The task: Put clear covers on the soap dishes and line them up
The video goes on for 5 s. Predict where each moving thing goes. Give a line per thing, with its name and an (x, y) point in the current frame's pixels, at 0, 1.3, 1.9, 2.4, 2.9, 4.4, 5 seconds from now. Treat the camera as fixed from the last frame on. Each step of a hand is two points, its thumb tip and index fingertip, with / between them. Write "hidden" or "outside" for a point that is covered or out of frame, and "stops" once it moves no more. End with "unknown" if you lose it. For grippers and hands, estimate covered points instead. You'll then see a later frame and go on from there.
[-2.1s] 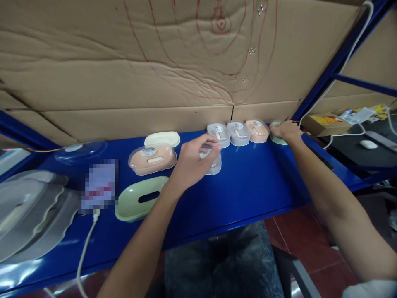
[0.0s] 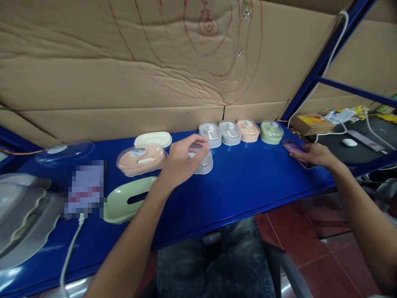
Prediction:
green soap dish with cream insert: (271, 133) (271, 133) (267, 132) (267, 132) (266, 131) (272, 126) (212, 149)
clear cover with sticker: (272, 129) (272, 129) (267, 128) (267, 129) (266, 128) (272, 123) (212, 144)
left hand: (211, 144)/(210, 144) (210, 145)/(210, 144) (210, 146)/(211, 145) (210, 146)/(211, 146) (210, 148)/(211, 147) (211, 147)/(212, 145) (198, 127)/(218, 137)
right hand: (290, 153)/(300, 154) (279, 136)/(290, 131) (261, 135)/(269, 123) (260, 134)/(270, 124) (261, 135)/(271, 124) (268, 128)/(279, 120) (215, 172)/(215, 129)

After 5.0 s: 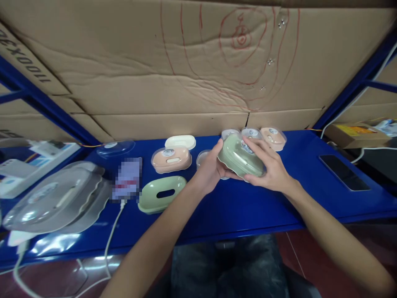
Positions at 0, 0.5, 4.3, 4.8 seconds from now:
green soap dish with cream insert: (241, 159) (240, 159) (289, 139) (289, 139)
clear cover with sticker: (242, 154) (241, 155) (290, 135) (290, 135)
clear cover with sticker: (115, 148) (115, 148) (124, 150) (111, 114)
cream soap dish tray: (180, 142) (180, 142) (182, 144) (212, 125)
left hand: (225, 135)/(243, 145) (229, 140)/(242, 145) (150, 147)/(130, 141) (152, 127)/(127, 103)
right hand: (238, 180)/(242, 138) (240, 177)/(240, 141) (193, 153)/(195, 143) (222, 142)/(226, 116)

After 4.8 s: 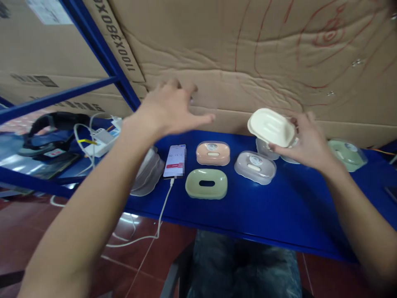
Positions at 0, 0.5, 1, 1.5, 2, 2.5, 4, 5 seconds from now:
clear cover with sticker: (183, 103) (277, 199) (274, 198) (274, 198) (274, 198) (274, 198) (286, 164) (264, 165)
green slotted soap dish: (207, 184) (207, 184) (213, 185) (270, 159) (279, 170) (277, 169) (257, 161) (260, 168)
cream soap dish tray: (272, 128) (349, 138) (290, 170) (288, 177) (279, 175) (276, 170) (256, 161) (259, 166)
left hand: (213, 120)/(193, 94) (306, 224)/(276, 184) (221, 199)/(223, 171) (277, 181)/(272, 141) (267, 184)/(283, 155) (270, 183)/(286, 155) (242, 134)/(251, 148) (243, 144)/(254, 151)
right hand: (271, 146)/(282, 120) (338, 156)/(358, 133) (288, 187)/(302, 159) (278, 190)/(284, 154) (277, 183)/(282, 150) (280, 174)/(277, 154) (277, 188)/(284, 152) (264, 184)/(268, 159)

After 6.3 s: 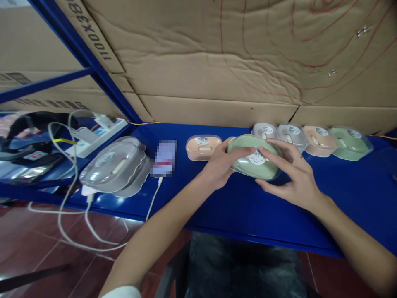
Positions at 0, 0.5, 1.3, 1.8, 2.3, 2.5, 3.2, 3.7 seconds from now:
clear cover with sticker: (254, 156) (263, 158) (208, 97) (222, 127) stops
green slotted soap dish: (252, 159) (263, 159) (207, 100) (222, 131) stops
cream soap dish tray: (252, 158) (262, 159) (207, 101) (222, 132) stops
left hand: (261, 148)/(250, 144) (268, 154)/(256, 142) (203, 93)/(193, 95) (214, 118)/(207, 119) (225, 145)/(218, 128) (222, 141)/(217, 129) (223, 140)/(216, 138) (225, 142)/(220, 135)
right hand: (257, 178)/(260, 149) (277, 158)/(270, 146) (305, 132)/(294, 137) (267, 160)/(266, 149) (252, 171)/(250, 147) (250, 169)/(249, 146) (251, 167)/(250, 146) (252, 167)/(255, 142)

